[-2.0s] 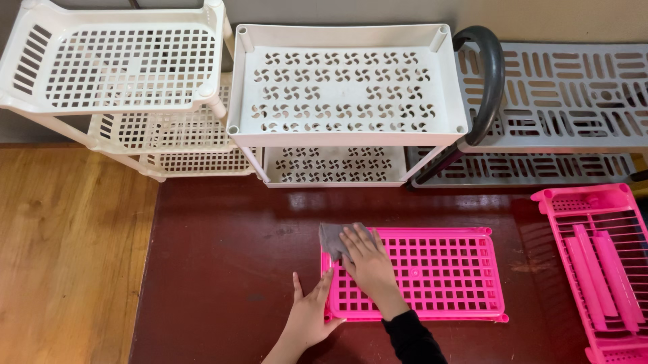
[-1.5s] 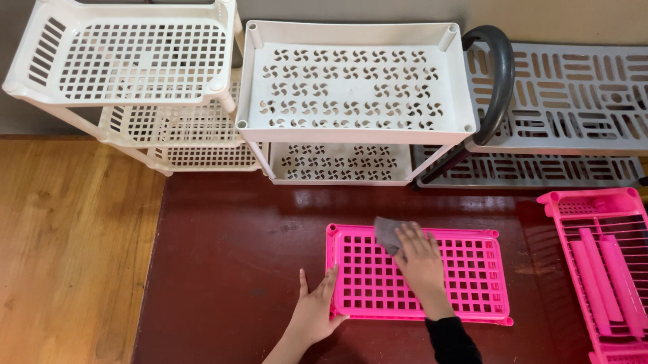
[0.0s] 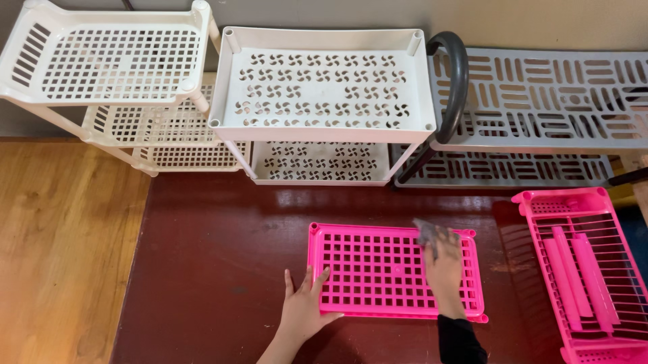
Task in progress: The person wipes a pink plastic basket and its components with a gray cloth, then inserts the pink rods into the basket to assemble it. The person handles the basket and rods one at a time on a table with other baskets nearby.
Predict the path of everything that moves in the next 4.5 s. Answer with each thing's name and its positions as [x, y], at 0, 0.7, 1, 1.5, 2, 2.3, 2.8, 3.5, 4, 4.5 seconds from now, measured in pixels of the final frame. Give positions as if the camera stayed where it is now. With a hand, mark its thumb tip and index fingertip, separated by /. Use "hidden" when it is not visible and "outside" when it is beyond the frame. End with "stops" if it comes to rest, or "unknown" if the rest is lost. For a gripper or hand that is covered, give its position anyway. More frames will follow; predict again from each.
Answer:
gray cloth: [430, 235] [461, 250] [455, 247] [430, 249] [406, 227] [452, 224] [467, 256] [471, 270] [438, 291] [457, 289]
left hand: [342, 314]/[325, 266] [355, 314]/[322, 267] [385, 310]/[372, 270] [389, 308]/[376, 268] [391, 306]/[377, 268] [390, 306]/[374, 267] [389, 307]/[376, 267] [391, 310]/[379, 268] [379, 317]/[374, 268] [341, 313]/[349, 275]
right hand: [430, 242]/[432, 231] [458, 262]/[469, 242] [447, 266]/[457, 246] [433, 260]/[433, 243] [412, 244]/[415, 224] [451, 233]/[458, 220] [465, 272]/[476, 253] [472, 285]/[480, 267] [431, 305]/[438, 286] [454, 298]/[464, 280]

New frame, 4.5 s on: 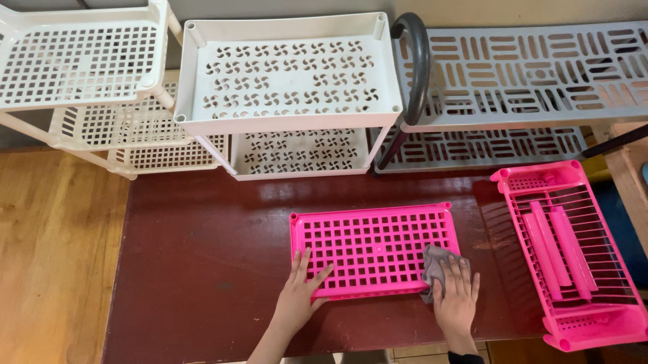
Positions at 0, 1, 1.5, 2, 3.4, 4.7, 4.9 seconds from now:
pink plastic basket: [376, 251] [375, 253] [375, 252] [375, 249] [377, 250] [375, 266] [371, 251]
gray cloth: [437, 269] [381, 262] [366, 270] [306, 279] [406, 265] [493, 240] [493, 230]
left hand: [326, 301]/[332, 264] [314, 301]/[301, 252] [305, 300]/[291, 251] [302, 294]/[284, 250] [306, 297]/[290, 258] [274, 268]/[270, 250] [263, 262]/[260, 243]
right hand: [435, 278]/[443, 260] [373, 275]/[378, 258] [356, 284]/[370, 262] [293, 298]/[296, 278] [396, 280]/[407, 262] [507, 236]/[497, 235] [506, 231]/[496, 229]

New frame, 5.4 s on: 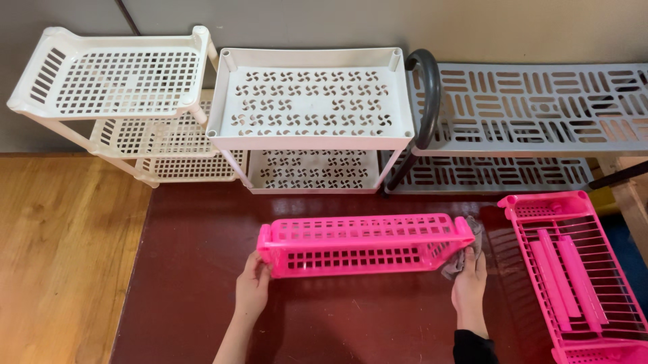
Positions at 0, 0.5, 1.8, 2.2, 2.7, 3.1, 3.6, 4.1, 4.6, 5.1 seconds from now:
pink plastic basket: [364, 245] [313, 248] [301, 247] [324, 243] stops
gray cloth: [464, 250] [411, 234] [499, 260] [489, 260] [503, 247] [517, 256] [494, 259] [485, 251] [508, 242] [506, 244]
pink dish rack: [573, 280] [573, 280] [570, 272] [564, 277] [537, 275] stops
pink plastic rod: [578, 285] [578, 285] [578, 285] [578, 285] [578, 285] [534, 276] [509, 262] [507, 260] [515, 264] [506, 270]
left hand: [268, 265]/[266, 251] [227, 249]/[223, 232] [335, 257]/[318, 228] [416, 281]/[405, 251] [433, 291]/[426, 261] [445, 291]/[438, 262] [504, 306]/[488, 264] [485, 306]/[476, 274] [482, 306]/[479, 269] [478, 311]/[477, 274]
right hand: [473, 247]/[468, 239] [414, 233]/[406, 236] [499, 277]/[499, 255] [496, 279]/[495, 257] [505, 268]/[497, 248] [514, 277]/[524, 251] [491, 263]/[495, 249] [478, 255]/[503, 232] [511, 233]/[508, 223] [510, 230]/[500, 225]

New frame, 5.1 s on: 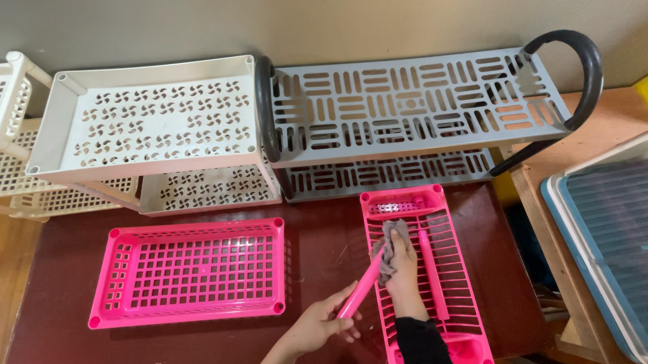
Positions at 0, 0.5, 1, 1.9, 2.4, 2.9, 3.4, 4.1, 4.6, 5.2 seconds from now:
gray cloth: [393, 246] [388, 245] [371, 256] [371, 255] [359, 265] [371, 260] [367, 261] [351, 271] [343, 277] [340, 282]
pink plastic rod: [367, 280] [363, 278] [358, 266] [361, 254] [359, 252] [361, 258] [355, 262] [352, 259] [351, 254] [347, 249]
left hand: [351, 323]/[357, 282] [347, 311]/[357, 279] [344, 300]/[339, 289] [336, 292]/[337, 283] [331, 290]/[330, 283] [335, 296]/[324, 281] [333, 298]/[323, 286] [329, 301]/[321, 286] [328, 293]/[318, 282] [328, 296]/[316, 293]
right hand: [393, 232]/[389, 226] [387, 232]/[392, 217] [365, 246]/[367, 242] [364, 245]/[361, 239] [350, 259]/[358, 247] [362, 251]/[366, 242] [356, 255]/[364, 245] [342, 267]/[351, 253] [342, 267]/[344, 257] [333, 269]/[340, 258]

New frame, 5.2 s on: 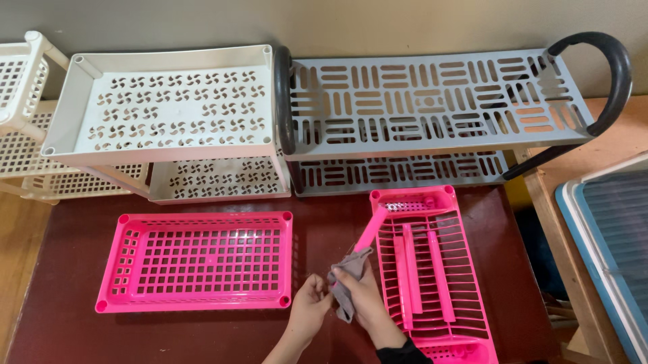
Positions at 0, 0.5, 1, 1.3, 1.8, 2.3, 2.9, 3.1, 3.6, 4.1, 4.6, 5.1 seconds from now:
gray cloth: [347, 279] [348, 275] [352, 272] [346, 278] [344, 280] [345, 284] [366, 271] [370, 267] [376, 268] [366, 273] [356, 278] [352, 289]
pink plastic rod: [360, 247] [360, 246] [363, 250] [361, 248] [356, 248] [363, 251] [369, 259] [369, 261] [373, 262] [371, 261] stops
right hand: [341, 266]/[349, 255] [341, 265]/[351, 253] [348, 260]/[353, 251] [341, 269]/[357, 248] [334, 275]/[347, 253] [338, 275]/[351, 255] [358, 261]/[373, 245] [364, 257]/[371, 245] [368, 258]/[375, 248] [360, 262]/[365, 253] [352, 269]/[357, 256] [350, 278]/[362, 259]

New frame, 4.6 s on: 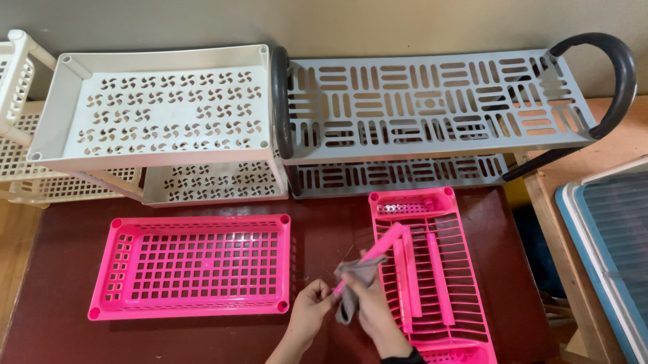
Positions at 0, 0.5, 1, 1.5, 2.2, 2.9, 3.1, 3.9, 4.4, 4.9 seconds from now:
gray cloth: [355, 282] [351, 293] [352, 296] [346, 291] [319, 295] [317, 284] [286, 299] [302, 280] [326, 263] [318, 265]
pink plastic rod: [368, 260] [368, 261] [367, 266] [362, 262] [336, 268] [314, 277] [307, 271] [300, 276] [281, 286] [252, 276]
left hand: [338, 294]/[322, 300] [338, 301]/[330, 301] [337, 309]/[334, 298] [329, 303]/[332, 289] [303, 303]/[304, 300] [271, 309]/[276, 312] [267, 312]/[270, 302] [263, 316]/[258, 310] [247, 307]/[247, 304] [201, 289]/[205, 281]
right hand: [351, 273]/[356, 260] [349, 282]/[361, 262] [347, 285]/[360, 264] [344, 278]/[357, 259] [307, 292]/[326, 269] [307, 271]/[327, 254] [279, 290]/[301, 266] [297, 265]/[314, 250] [321, 252]/[338, 238] [317, 255]/[323, 240]

